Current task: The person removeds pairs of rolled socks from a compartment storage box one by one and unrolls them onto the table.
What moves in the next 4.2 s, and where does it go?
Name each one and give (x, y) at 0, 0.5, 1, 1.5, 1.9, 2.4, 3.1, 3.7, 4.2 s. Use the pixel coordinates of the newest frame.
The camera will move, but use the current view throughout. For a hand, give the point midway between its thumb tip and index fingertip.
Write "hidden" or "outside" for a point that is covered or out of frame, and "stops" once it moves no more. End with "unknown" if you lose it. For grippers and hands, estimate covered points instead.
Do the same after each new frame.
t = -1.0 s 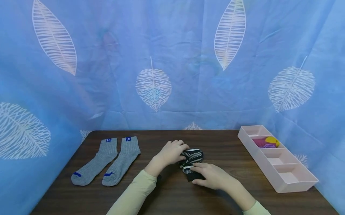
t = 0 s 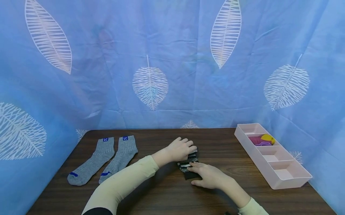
black and white striped sock: (189, 161) (187, 159) (186, 156) (185, 154) (184, 152) (182, 151) (182, 152) (188, 153) (185, 154)
black and white striped sock: hidden hidden (178, 159) (177, 157) (175, 155) (174, 155) (176, 158) (187, 161) (191, 163)
left hand: (197, 152) (195, 147) (187, 140) (188, 135) (185, 133) (184, 132) (180, 129) (175, 141) (165, 158)
right hand: (193, 176) (193, 176) (193, 176) (194, 176) (197, 177) (198, 178) (205, 178) (209, 165) (207, 158)

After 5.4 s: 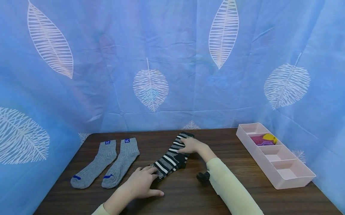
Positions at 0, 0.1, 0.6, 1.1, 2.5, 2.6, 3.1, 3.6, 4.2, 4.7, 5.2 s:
black and white striped sock: (172, 156) (171, 157) (161, 158) (152, 159) (145, 157) (145, 156) (145, 155) (144, 153) (156, 148) (166, 153) (169, 159)
left hand: (165, 186) (164, 188) (161, 196) (152, 198) (139, 186) (139, 186) (139, 184) (140, 180) (154, 178) (168, 187) (168, 192)
right hand: (182, 146) (179, 146) (167, 146) (156, 148) (155, 139) (155, 139) (153, 137) (156, 132) (168, 129) (176, 135) (178, 140)

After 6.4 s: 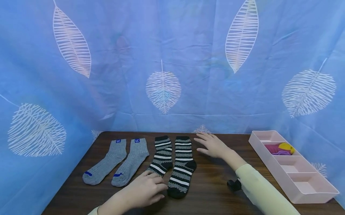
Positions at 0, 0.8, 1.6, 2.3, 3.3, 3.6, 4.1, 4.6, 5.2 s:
left hand: (170, 193) (182, 181) (215, 167) (244, 155) (275, 151) (276, 151) (281, 150) stops
right hand: (200, 144) (239, 158) (294, 182) (309, 191) (311, 194) stops

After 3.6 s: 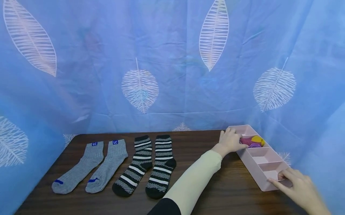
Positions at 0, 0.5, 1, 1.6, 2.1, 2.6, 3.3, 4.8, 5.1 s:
pair of purple, pink and yellow socks: (253, 142) (255, 141) (255, 142) (255, 141) (258, 135) (252, 134) (226, 149) (207, 168) (207, 167)
left hand: (249, 144) (253, 143) (252, 142) (252, 144) (255, 138) (249, 134) (224, 149) (208, 164) (206, 163)
right hand: (278, 182) (277, 181) (277, 182) (277, 182) (277, 181) (277, 182) (277, 182) (272, 178) (246, 174)

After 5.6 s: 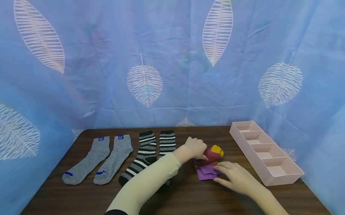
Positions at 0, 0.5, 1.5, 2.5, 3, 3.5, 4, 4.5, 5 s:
pair of purple, pink and yellow socks: (210, 161) (209, 161) (206, 160) (205, 157) (205, 155) (204, 154) (202, 151) stops
left hand: (210, 155) (216, 156) (216, 148) (210, 141) (208, 136) (202, 138) (196, 131) (194, 125) (191, 132)
right hand: (217, 174) (212, 178) (214, 179) (214, 180) (215, 180) (217, 180) (217, 181) (216, 180) (219, 177)

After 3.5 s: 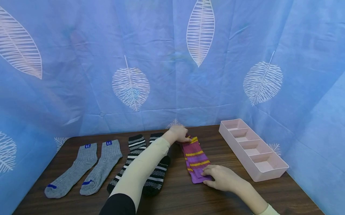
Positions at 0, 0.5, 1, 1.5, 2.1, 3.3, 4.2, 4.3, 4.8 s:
pair of purple, pink and yellow socks: (194, 154) (192, 151) (191, 150) (193, 150) (197, 145) (195, 149) (188, 156) (186, 156) (181, 161)
left hand: (192, 138) (186, 132) (184, 126) (181, 133) (179, 144) (192, 168) (192, 192) (191, 195) (187, 203)
right hand: (207, 180) (207, 180) (206, 179) (209, 176) (221, 164) (212, 139) (193, 139) (191, 140) (182, 142)

